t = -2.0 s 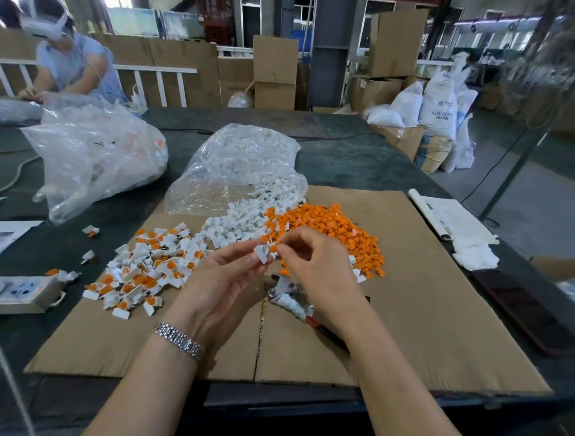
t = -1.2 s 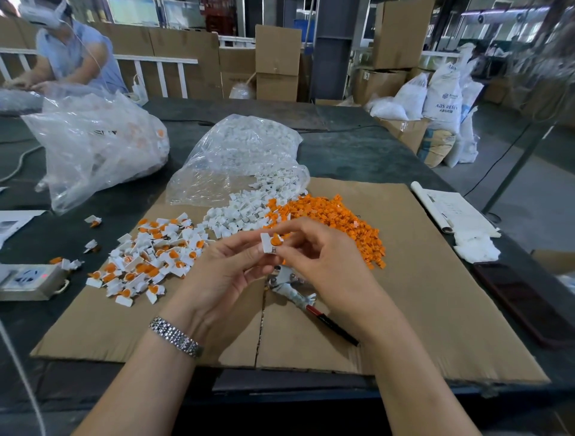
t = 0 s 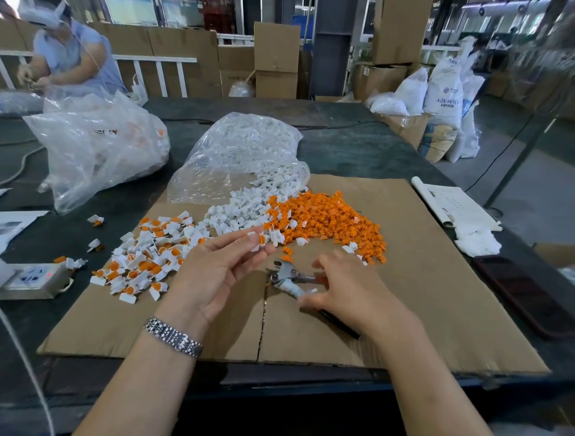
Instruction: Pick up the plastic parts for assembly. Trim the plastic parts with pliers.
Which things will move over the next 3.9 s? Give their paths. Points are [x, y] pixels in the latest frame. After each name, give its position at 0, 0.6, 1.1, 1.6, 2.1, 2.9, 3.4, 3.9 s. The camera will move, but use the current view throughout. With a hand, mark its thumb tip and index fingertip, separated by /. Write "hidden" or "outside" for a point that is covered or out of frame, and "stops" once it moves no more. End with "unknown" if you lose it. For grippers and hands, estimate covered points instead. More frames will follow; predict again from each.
pliers with taped handle: [301, 288] [291, 259] [276, 259] [279, 262] [303, 289] stops
small white plastic part: [262, 239] [248, 234] [247, 236] [243, 236] hidden hidden hidden hidden
small orange plastic part: [262, 239] [249, 233] [250, 234] [245, 232] hidden hidden hidden hidden
small white plastic part: hidden hidden hidden hidden hidden [277, 237] [258, 243] [251, 239]
left hand: [256, 240]/[262, 234] [244, 232]/[244, 229] [244, 233]/[244, 232] [234, 229]/[238, 228] [214, 222]/[216, 213] [279, 241]/[275, 237] [256, 243]/[253, 236] [247, 249]/[252, 236]
right hand: [293, 297]/[310, 265] [290, 272]/[289, 282] [263, 265]/[269, 278] [259, 268]/[279, 281] [307, 241]/[307, 237] [282, 234]/[281, 235] [285, 247]/[292, 245] [274, 229]/[274, 229]

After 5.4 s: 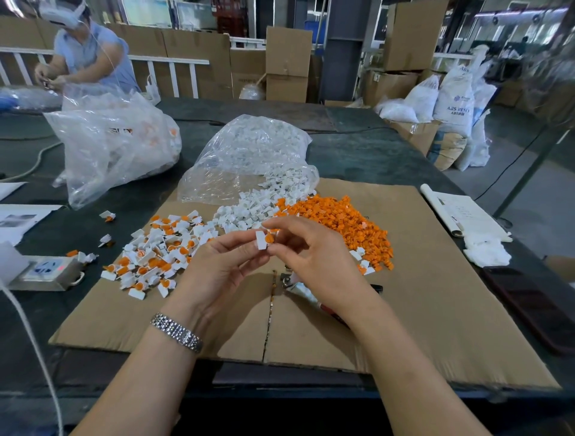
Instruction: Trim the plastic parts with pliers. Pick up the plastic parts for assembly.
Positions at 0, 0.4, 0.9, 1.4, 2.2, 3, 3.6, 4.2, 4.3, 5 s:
pliers with taped handle: [305, 293] [305, 293] [305, 293] [315, 260] [283, 259] [313, 290] stops
small white plastic part: [261, 240] [266, 240] [265, 246] [254, 244] [255, 240] [225, 251] hidden hidden hidden hidden
small orange plastic part: [270, 238] [274, 239] [269, 245] [258, 239] [258, 236] [227, 247] hidden hidden hidden hidden
left hand: [260, 245]/[267, 235] [261, 241]/[270, 237] [266, 249]/[261, 246] [255, 240]/[252, 239] [254, 238]/[251, 238] [223, 244]/[225, 245] [240, 237]/[245, 234] [285, 244]/[284, 240] [278, 245]/[277, 246] [276, 249]/[280, 245]
right hand: [270, 245]/[263, 224] [275, 244]/[273, 230] [273, 261]/[278, 236] [315, 273]/[322, 282] [266, 263]/[276, 279] [299, 308]/[317, 283] [315, 242]/[311, 239] [307, 255]/[309, 254] [308, 256]/[309, 254] [318, 252]/[310, 246]

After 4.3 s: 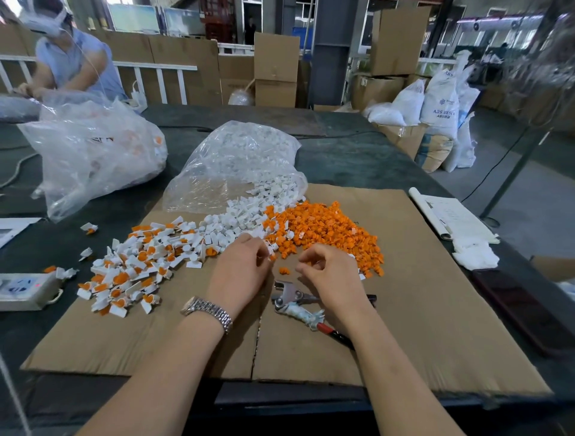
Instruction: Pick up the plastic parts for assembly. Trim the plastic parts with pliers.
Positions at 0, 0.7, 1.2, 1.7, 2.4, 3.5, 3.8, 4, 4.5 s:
pliers with taped handle: [305, 307] [305, 307] [305, 307] [305, 307] [305, 307] [305, 311] [307, 284] [293, 275] [275, 272]
small white plastic part: [270, 252] [265, 260] [251, 258] [259, 257] [260, 248] [249, 258] [246, 255] [245, 246] [245, 246]
small orange plastic part: hidden [302, 262] [295, 254] [265, 257] [267, 252] [253, 257] [250, 254] [247, 244] [248, 244]
left hand: [266, 255]/[265, 256] [264, 259]/[268, 255] [248, 262]/[257, 253] [256, 261]/[265, 250] [258, 257]/[264, 252] [249, 259]/[246, 254] [248, 255]/[244, 252] [244, 245]/[242, 242] [245, 244]/[240, 243]
right hand: [297, 266]/[298, 264] [307, 261]/[299, 255] [295, 256]/[294, 250] [269, 252]/[269, 253] [266, 259]/[266, 247] [302, 334]/[309, 288] [302, 294]/[311, 294] [282, 280]/[296, 296] [263, 275]/[265, 290]

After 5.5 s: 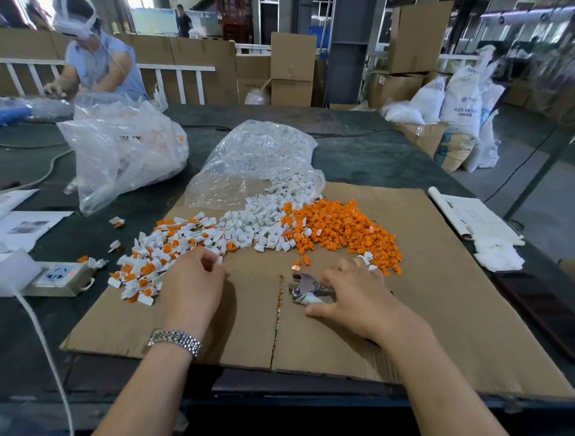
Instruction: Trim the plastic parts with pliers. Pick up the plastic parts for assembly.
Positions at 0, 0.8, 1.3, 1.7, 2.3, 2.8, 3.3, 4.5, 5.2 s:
small white plastic part: hidden hidden hidden hidden [264, 259] [270, 248] [281, 257] [282, 248] [282, 252]
small orange plastic part: hidden hidden hidden hidden hidden [284, 245] [287, 254] [291, 250] [289, 255]
left hand: [215, 261]/[215, 257] [212, 249]/[210, 240] [234, 243]/[236, 236] [264, 246]/[272, 241] [264, 258]/[268, 251] [273, 259]/[282, 246] [281, 264]/[285, 251] [280, 256]/[290, 247] [284, 259]/[285, 257]
right hand: [301, 306]/[321, 285] [300, 298]/[319, 288] [309, 261]/[320, 271] [303, 249]/[308, 240] [313, 243]/[311, 241] [292, 243]/[288, 240] [292, 247]/[286, 246] [291, 257]/[288, 241] [289, 261]/[288, 244]

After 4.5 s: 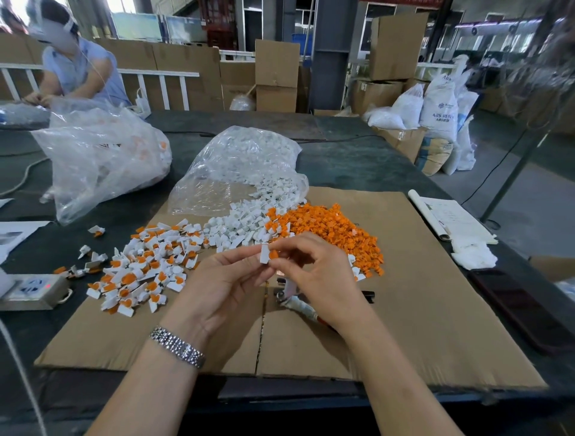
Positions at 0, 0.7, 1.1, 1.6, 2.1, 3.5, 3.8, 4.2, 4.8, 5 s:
pliers with taped handle: [302, 306] [302, 306] [305, 300] [311, 267] [288, 271] [303, 305] stops
small white plastic part: [264, 253] [264, 257] [257, 256] [252, 246] [254, 243] hidden hidden hidden hidden hidden
small orange plastic part: [273, 254] [271, 260] [264, 257] [258, 243] [257, 241] hidden hidden hidden hidden hidden
left hand: [262, 261]/[272, 252] [267, 264]/[268, 262] [259, 260]/[259, 253] [255, 245]/[254, 242] [256, 243]/[251, 240] [266, 255]/[260, 248] [257, 258]/[258, 251] [258, 266]/[265, 252] [263, 265]/[268, 247] [272, 257]/[272, 240]
right hand: [273, 261]/[270, 246] [271, 265]/[270, 249] [293, 303]/[308, 268] [307, 279]/[308, 289] [279, 279]/[276, 289] [290, 258]/[289, 253] [303, 252]/[293, 253] [284, 247]/[279, 242] [274, 250]/[268, 247] [276, 246]/[271, 244]

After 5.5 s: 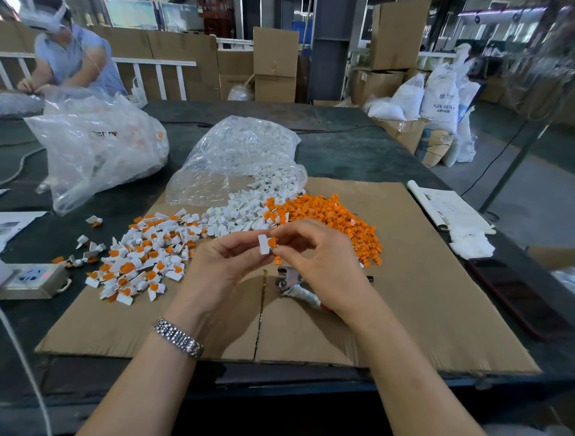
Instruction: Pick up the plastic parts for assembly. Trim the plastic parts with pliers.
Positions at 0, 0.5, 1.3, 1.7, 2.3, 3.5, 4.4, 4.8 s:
pliers with taped handle: [303, 293] [303, 293] [303, 293] [308, 286] [282, 257] [275, 260] [298, 295] [298, 295]
small white plastic part: [264, 244] [263, 247] [258, 260] [248, 254] [248, 239] [246, 247] hidden hidden
small orange plastic part: [272, 243] [271, 245] [265, 259] [253, 251] [252, 235] [249, 243] hidden hidden
left hand: [266, 251]/[272, 235] [258, 254]/[268, 245] [261, 262]/[259, 261] [248, 256]/[249, 254] [249, 236]/[247, 235] [245, 244]/[245, 245] [204, 233]/[206, 223] [264, 243]/[268, 241]
right hand: [276, 248]/[272, 234] [273, 249]/[270, 236] [265, 268]/[269, 248] [303, 290]/[312, 280] [274, 264]/[276, 279] [250, 256]/[276, 286] [282, 257]/[287, 254] [289, 251]/[290, 247]

